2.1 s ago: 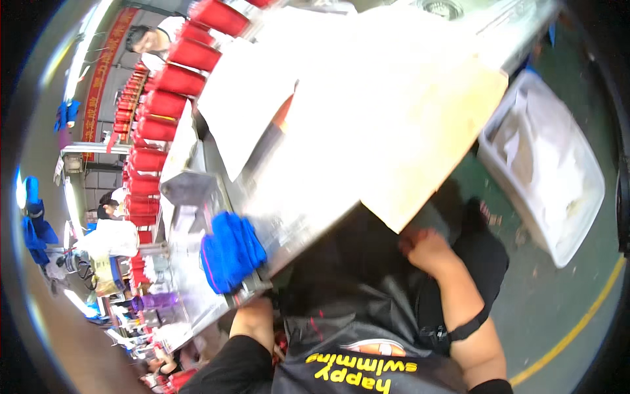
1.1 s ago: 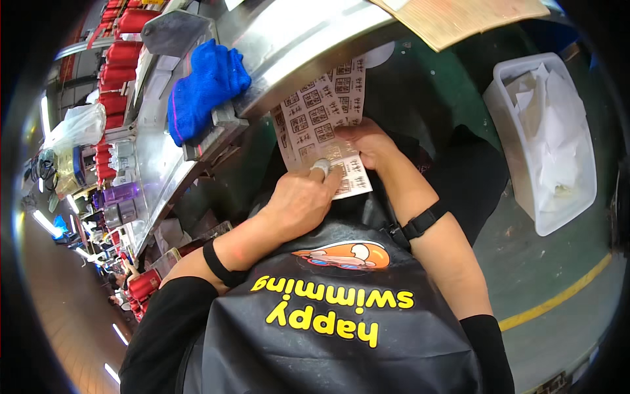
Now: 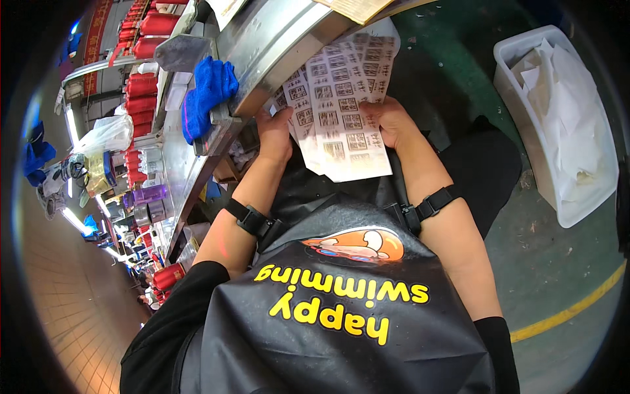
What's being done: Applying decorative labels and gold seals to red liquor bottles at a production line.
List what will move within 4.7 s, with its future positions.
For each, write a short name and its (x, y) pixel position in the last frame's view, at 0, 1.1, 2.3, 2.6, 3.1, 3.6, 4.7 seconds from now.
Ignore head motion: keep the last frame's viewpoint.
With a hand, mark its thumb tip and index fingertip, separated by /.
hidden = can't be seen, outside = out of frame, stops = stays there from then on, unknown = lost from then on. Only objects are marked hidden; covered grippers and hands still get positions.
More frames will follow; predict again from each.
gold square seal decal sheets: (346, 113) (341, 106) (406, 116) (445, 130) (469, 128) (480, 108) (519, 122)
left hand: (292, 108)/(271, 87) (317, 120)/(329, 109) (272, 107)/(280, 102) (274, 118)/(279, 111) (288, 171)/(289, 163) (283, 138)/(286, 133) (394, 33)/outside
right hand: (357, 101)/(350, 96) (357, 102)/(353, 93) (423, 96)/(422, 88) (459, 115)/(458, 103) (483, 130)/(480, 120) (505, 127)/(500, 112) (521, 152)/(513, 148)

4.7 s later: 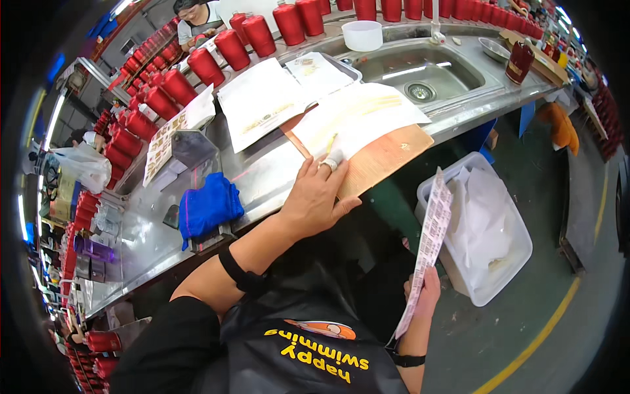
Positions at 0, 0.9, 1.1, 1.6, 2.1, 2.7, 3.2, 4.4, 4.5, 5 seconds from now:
gold square seal decal sheets: (429, 246) (469, 83) (443, 86) hidden hidden hidden hidden hidden hidden hidden
decal sheets with printed lettering and logos: hidden hidden hidden hidden (358, 143) (358, 145) (352, 145) (366, 151) (365, 151) (372, 148)
left hand: (357, 201)/(343, 162) (316, 219)/(319, 197) (318, 222)/(320, 202) (344, 214)/(345, 210) (329, 174)/(324, 150) (343, 163)/(337, 154) (335, 172)/(331, 165) (334, 209)/(334, 189) (334, 210)/(335, 190) (323, 206)/(324, 198)
right hand: (430, 266)/(424, 265) (486, 82)/(486, 81) (453, 74)/(459, 84) (427, 193)/(427, 189) (393, 198)/(391, 198) (395, 196)/(391, 198) (397, 195)/(393, 196) (362, 164)/(354, 177) (362, 164)/(355, 176) (376, 162)/(369, 172)

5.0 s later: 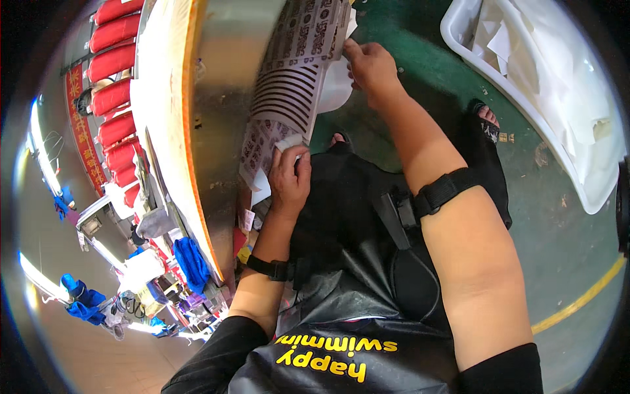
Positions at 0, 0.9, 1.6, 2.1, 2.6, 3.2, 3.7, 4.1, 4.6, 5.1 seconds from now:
stack of gold stripe decal sheets: hidden hidden (304, 101) (299, 103) (309, 110) (305, 113) (308, 99) (299, 107) (305, 121) (385, 141)
gold stripe decal sheets: (285, 94) (285, 105) (278, 89) (274, 91) (286, 97) (283, 104) (280, 98) (275, 115) (288, 114) (303, 113)
decal sheets with printed lettering and logos: (313, 30) (317, 42) (307, 38) (301, 39) (311, 42) (309, 45) (316, 27) (321, 39) stops
left hand: (305, 159)/(301, 147) (295, 144)/(294, 146) (264, 123)/(262, 119) (270, 131)/(274, 120) (294, 137)/(293, 125) (287, 140)/(285, 137) (264, 142)/(266, 138) (260, 151)/(267, 151) (302, 180)/(300, 169) (315, 187)/(324, 173)
right hand: (331, 45)/(341, 60) (307, 93)/(316, 112) (301, 108)/(315, 115) (309, 99)/(309, 109) (320, 101)/(322, 108) (321, 96)/(321, 104) (319, 84)/(326, 101) (307, 109)/(312, 120) (344, 74)/(329, 91) (458, 148)/(446, 123)

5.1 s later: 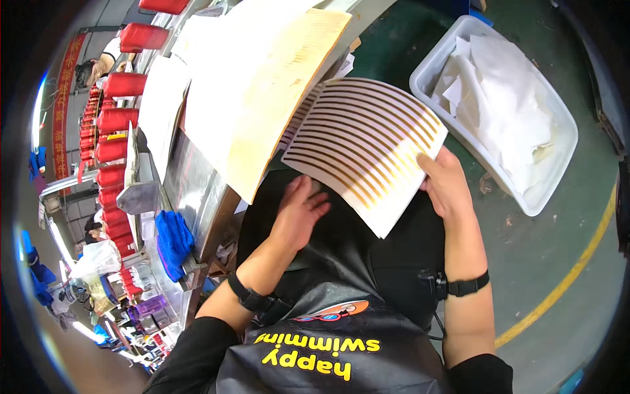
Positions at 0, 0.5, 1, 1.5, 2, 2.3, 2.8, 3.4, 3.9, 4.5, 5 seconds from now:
stack of gold stripe decal sheets: (366, 148) (427, 177) (446, 200) (482, 246) (485, 278) (474, 238) (543, 221) (559, 203) (520, 206) (485, 214) (574, 220)
thin clear plastic strip: hidden hidden hidden hidden hidden hidden (417, 186) (495, 188) (499, 221) (467, 199) (433, 178)
left hand: (306, 179)/(311, 173) (376, 190)/(381, 174) (393, 220)/(406, 209) (416, 265)/(436, 252) (423, 289)/(445, 286) (405, 293)/(430, 269) (298, 154)/(337, 149) (427, 168)/(417, 101) (495, 205)/(506, 195) (253, 177)/(256, 175) (402, 150)/(415, 148)
right hand: (418, 153)/(410, 139) (469, 228)/(470, 206) (485, 244)/(488, 223) (489, 260)/(495, 241) (496, 255)/(497, 235) (491, 261)/(498, 238) (534, 266)/(533, 242) (554, 263)/(546, 239) (526, 254)/(527, 235) (511, 249)/(510, 230) (528, 228)/(515, 214)

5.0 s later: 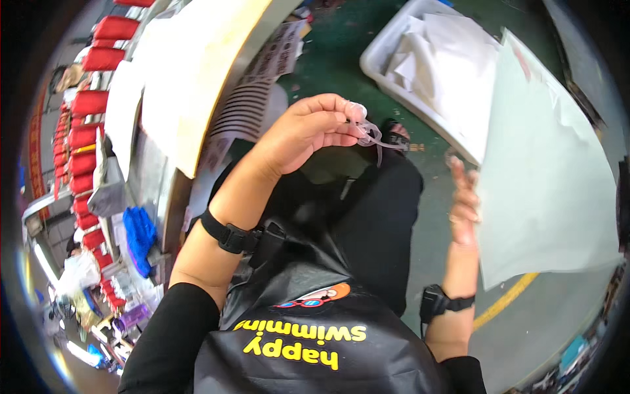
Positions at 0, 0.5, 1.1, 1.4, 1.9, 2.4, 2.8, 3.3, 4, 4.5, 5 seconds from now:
stack of gold stripe decal sheets: (541, 172) (428, 153) (388, 114) (361, 145) (386, 150) (426, 176) (424, 174) (440, 187) (511, 224) (409, 220) (399, 226)
gold stripe decal sheets: (242, 110) (242, 110) (242, 110) (242, 110) (242, 110) (248, 110) (261, 142) (272, 159) (359, 213) (336, 173) (340, 163)
left hand: (341, 116)/(356, 114) (408, 76)/(416, 89) (319, 112)/(334, 98) (298, 145)/(314, 136) (337, 145)/(350, 140) (246, 130)/(261, 127) (272, 184)/(272, 178) (270, 215)/(278, 207) (332, 259)/(344, 250) (357, 270)/(366, 259) (323, 263)/(337, 258)
right hand: (492, 187)/(476, 173) (480, 147)/(466, 124) (511, 83)/(498, 74) (501, 92)/(498, 84) (479, 126)/(461, 117) (475, 190)/(472, 174) (476, 188)/(473, 173) (485, 210)/(486, 192) (513, 266)/(511, 255) (445, 259)/(451, 240) (439, 258)/(444, 242)

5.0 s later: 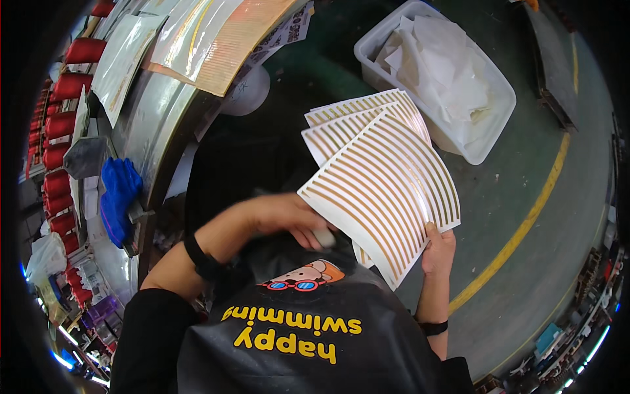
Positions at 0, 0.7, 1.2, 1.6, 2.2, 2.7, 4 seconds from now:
stack of gold stripe decal sheets: (389, 195) (457, 212) (451, 174) (429, 165) (404, 165) (409, 165) (417, 166)
gold stripe decal sheets: (340, 128) (374, 165) (366, 165) (358, 181) (347, 178) (353, 168) (357, 184)
left hand: (324, 224)/(335, 221) (331, 123)/(337, 122) (328, 124)/(336, 110) (331, 128)/(340, 114) (326, 134)/(334, 118) (349, 223)/(358, 212) (314, 144)/(337, 130)
right hand: (429, 224)/(432, 210) (443, 226)/(440, 215) (443, 222)/(438, 207) (467, 201)/(461, 186) (444, 204)/(442, 187) (443, 203)/(438, 190) (436, 207)/(426, 192)

